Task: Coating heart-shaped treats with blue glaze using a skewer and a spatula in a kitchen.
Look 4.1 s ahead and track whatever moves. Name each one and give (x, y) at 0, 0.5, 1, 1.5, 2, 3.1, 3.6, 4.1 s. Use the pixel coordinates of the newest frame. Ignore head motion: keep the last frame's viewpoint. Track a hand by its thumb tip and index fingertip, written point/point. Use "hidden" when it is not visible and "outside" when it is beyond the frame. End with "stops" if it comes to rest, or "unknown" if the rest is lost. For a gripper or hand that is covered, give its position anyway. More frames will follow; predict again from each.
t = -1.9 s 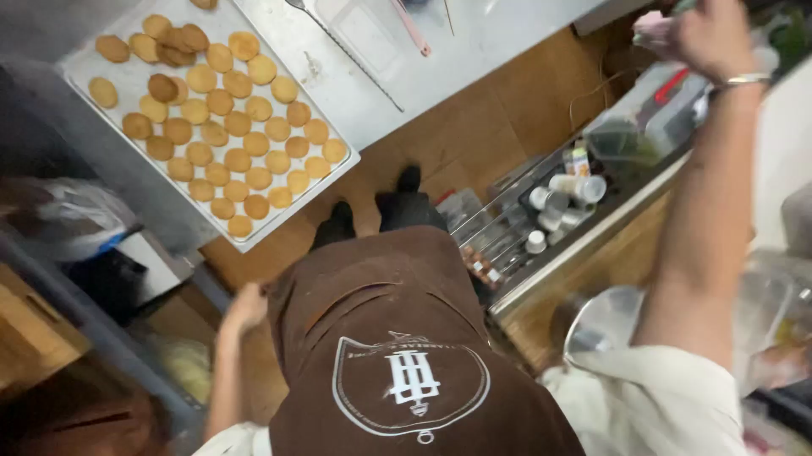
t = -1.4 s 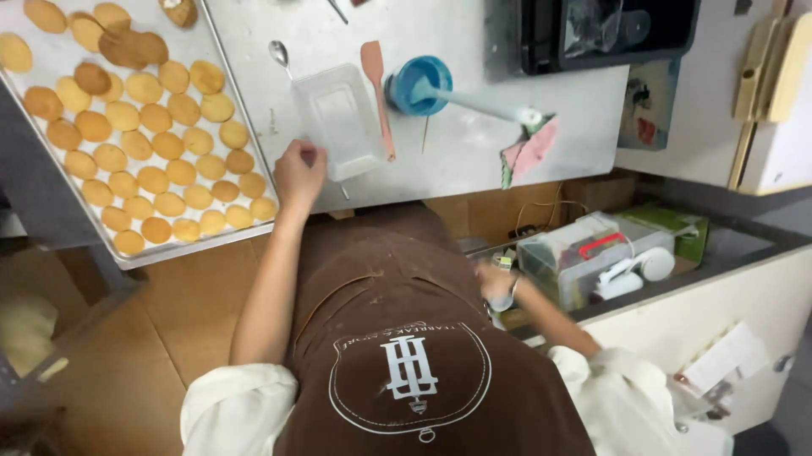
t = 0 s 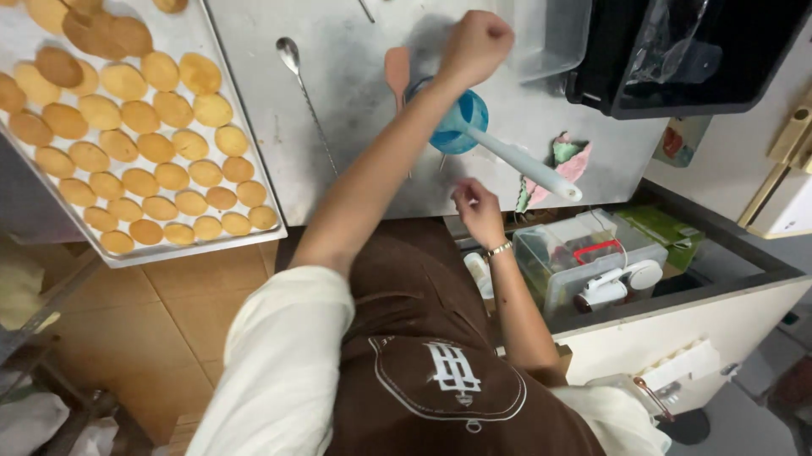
small clear rectangular plastic tub: (548, 35) (549, 12) stops
plastic cup of blue glaze: (454, 119) (458, 117) (465, 119) (438, 125) (154, 132) (59, 77) (12, 82) (30, 81)
light blue silicone spatula: (514, 157) (519, 155) (527, 163) (525, 182) (252, 143) (133, 86) (103, 72) outside
baking tray of round cookies: (133, 127) (133, 127) (151, 141) (173, 133) (258, 138) (244, 83) stops
thin wooden skewer: (441, 163) (441, 163) (441, 163) (441, 163) (441, 163) (427, 83) (431, 106) (431, 106)
long twisted metal bar spoon: (308, 104) (308, 104) (308, 104) (308, 104) (368, 89) hidden (388, 67) (388, 67)
left hand: (511, 35)/(507, 38) (205, 162)/(206, 154) (65, 200)/(50, 183) (110, 198)/(89, 169) (196, 175)/(177, 145) (142, 106)/(61, 72) (136, 114)/outside (144, 105)/(21, 42)
right hand: (455, 194)/(451, 185) (430, 145)/(477, 108) (451, 132)/(505, 118) (437, 144)/(511, 124) (209, 160)/(236, 83) (423, 96)/(428, 97) (318, 94)/(329, 67) outside

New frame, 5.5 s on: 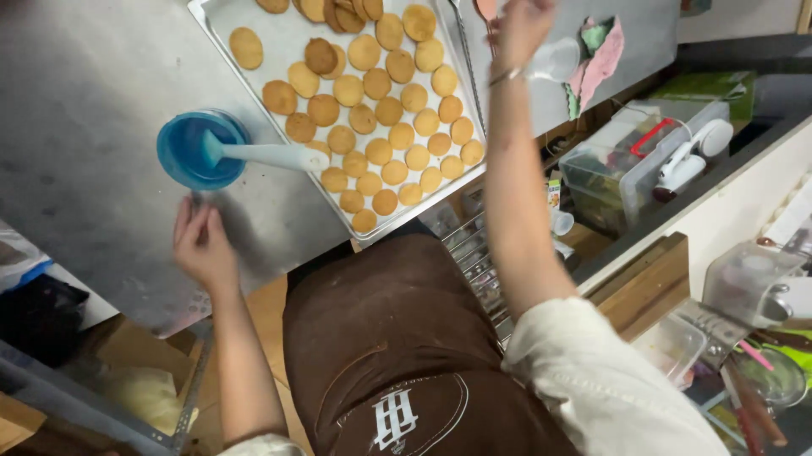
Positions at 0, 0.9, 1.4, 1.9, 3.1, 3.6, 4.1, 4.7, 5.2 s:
small clear rectangular plastic tub: hidden (40, 183) (57, 195) (57, 195) (57, 195) (57, 195) (57, 195) (57, 195) (36, 188)
plastic cup of blue glaze: (203, 149) (203, 149) (203, 149) (202, 141) (197, 144) (195, 146) (199, 144) (185, 150) (185, 150)
light blue silicone spatula: (260, 155) (260, 155) (232, 174) (253, 144) (339, 94) (361, 94) (283, 201) (342, 173) (201, 112)
left hand: (214, 211)/(197, 201) (44, 180)/(13, 162) (185, 197)/(152, 188) (258, 149)/(161, 124) (257, 149)/(158, 127) (255, 150)/(156, 128) (257, 150)/(159, 128) (251, 170)/(142, 150) (90, 189)/(44, 180)

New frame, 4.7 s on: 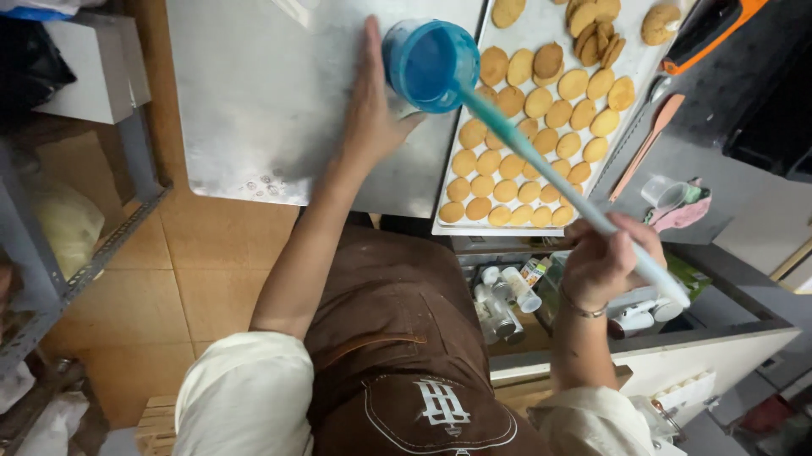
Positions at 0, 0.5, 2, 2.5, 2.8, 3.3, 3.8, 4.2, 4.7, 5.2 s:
small clear rectangular plastic tub: (302, 13) outside outside stops
light blue silicone spatula: (565, 190) (527, 61) (304, 58) stops
orange and black infrared thermometer: (713, 34) (713, 34) (701, 71) (498, 138) (457, 126) (447, 117) stops
left hand: (427, 113)/(378, 28) (283, 17)/outside (293, 143)/(304, 158) (319, 145)/(313, 165) stops
right hand: (622, 238)/(611, 221) (561, 87)/(547, 74) (743, 41)/(731, 47) (517, 171)/(489, 149) (434, 169)/(447, 138) (433, 142)/(443, 139) (431, 135)/(447, 132) stops

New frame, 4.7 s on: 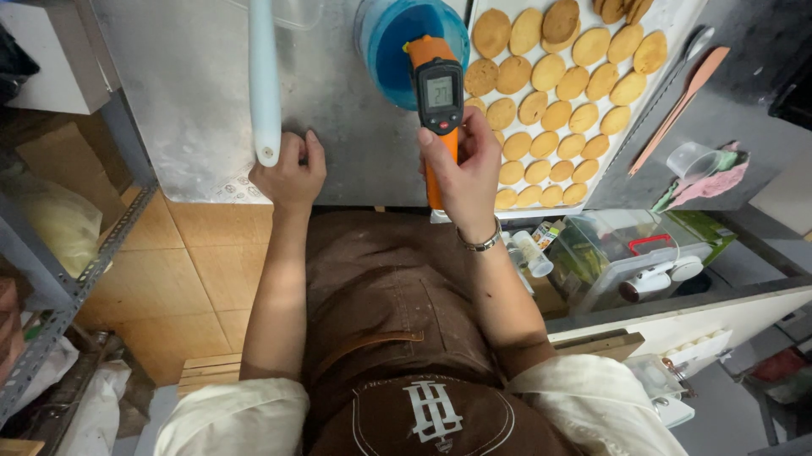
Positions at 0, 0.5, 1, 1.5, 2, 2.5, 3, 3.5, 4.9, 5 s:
orange and black infrared thermometer: (438, 110) (437, 111) (439, 111) (566, 125) (690, 41) (780, 15) stops
steel mixing bowl: hidden hidden hidden hidden hidden hidden hidden (480, 416) (504, 407) (511, 407)
clear plastic measuring jug: hidden hidden hidden hidden hidden hidden hidden (479, 420) (505, 409) (512, 409)
left hand: (308, 131)/(303, 156) (308, 131)/(304, 157) (309, 130)/(304, 155) (308, 128)/(302, 152) (310, 149)/(304, 148) (353, 239)/(355, 243) (407, 216)/(400, 222) (509, 269)/(534, 282) (512, 391)/(502, 378) (522, 390)/(510, 376)
right hand: (422, 132)/(439, 129) (421, 132)/(439, 130) (423, 135)/(441, 129) (545, 148)/(544, 140) (732, 46)/(721, 44) (705, 115)/(716, 109) (547, 251)/(546, 252) (468, 327)/(469, 316) (495, 397)/(497, 403) (501, 404)/(499, 410)

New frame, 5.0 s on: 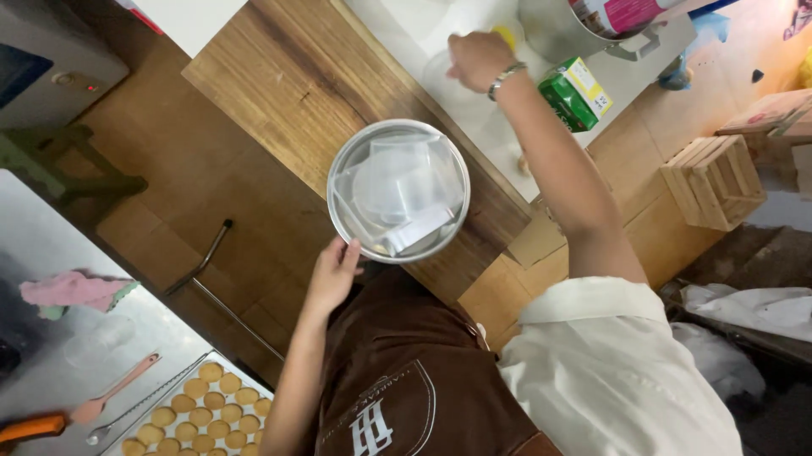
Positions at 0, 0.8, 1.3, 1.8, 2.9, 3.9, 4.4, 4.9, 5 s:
steel mixing bowl: (398, 191) (374, 177) (374, 180) (379, 185) (379, 182) (336, 157) (336, 157) hidden hidden
clear plastic measuring jug: (398, 190) (371, 179) (370, 181) (375, 188) (372, 180) (354, 145) hidden hidden hidden
round clear plastic container: (447, 73) (415, 53) (457, 84) (457, 85) (368, 143) (368, 143) hidden hidden hidden
large clear rectangular plastic tub: (406, 19) (406, 19) (406, 19) (406, 19) (406, 19) (561, 165) (674, 367) (687, 402) (684, 391)
left hand: (355, 241)/(361, 236) (330, 183)/(311, 182) (329, 184)/(311, 180) (335, 158)/(333, 153) (310, 156)/(305, 142) (234, 138)/(218, 128) (684, 407)/(675, 358) (741, 431)/(724, 398) (738, 413)/(721, 390)
right hand: (449, 75)/(462, 60) (442, 57)/(450, 43) (466, 85)/(495, 78) (466, 84)/(491, 63) (400, 126)/(402, 103) (590, 234)/(591, 237) outside outside outside

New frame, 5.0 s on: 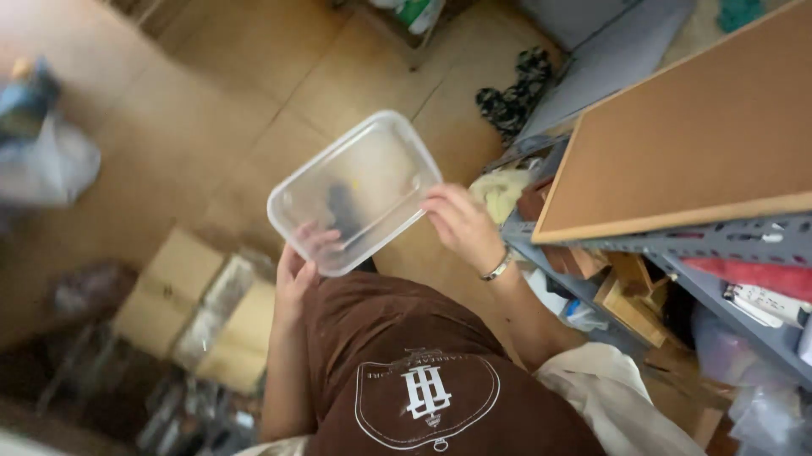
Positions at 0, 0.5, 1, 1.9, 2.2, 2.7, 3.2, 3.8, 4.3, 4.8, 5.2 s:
large clear rectangular plastic tub: (355, 193) outside outside outside outside outside outside (538, 155) (435, 365) outside outside
left hand: (312, 264)/(313, 222) (299, 19)/(301, 23) outside outside outside outside outside (486, 90)/(525, 124) (435, 293)/(454, 317) outside outside
right hand: (429, 209)/(427, 202) (424, 84)/(429, 59) (511, 48)/(518, 41) outside outside outside outside (509, 121)/(536, 168) (397, 341)/(405, 360) outside outside

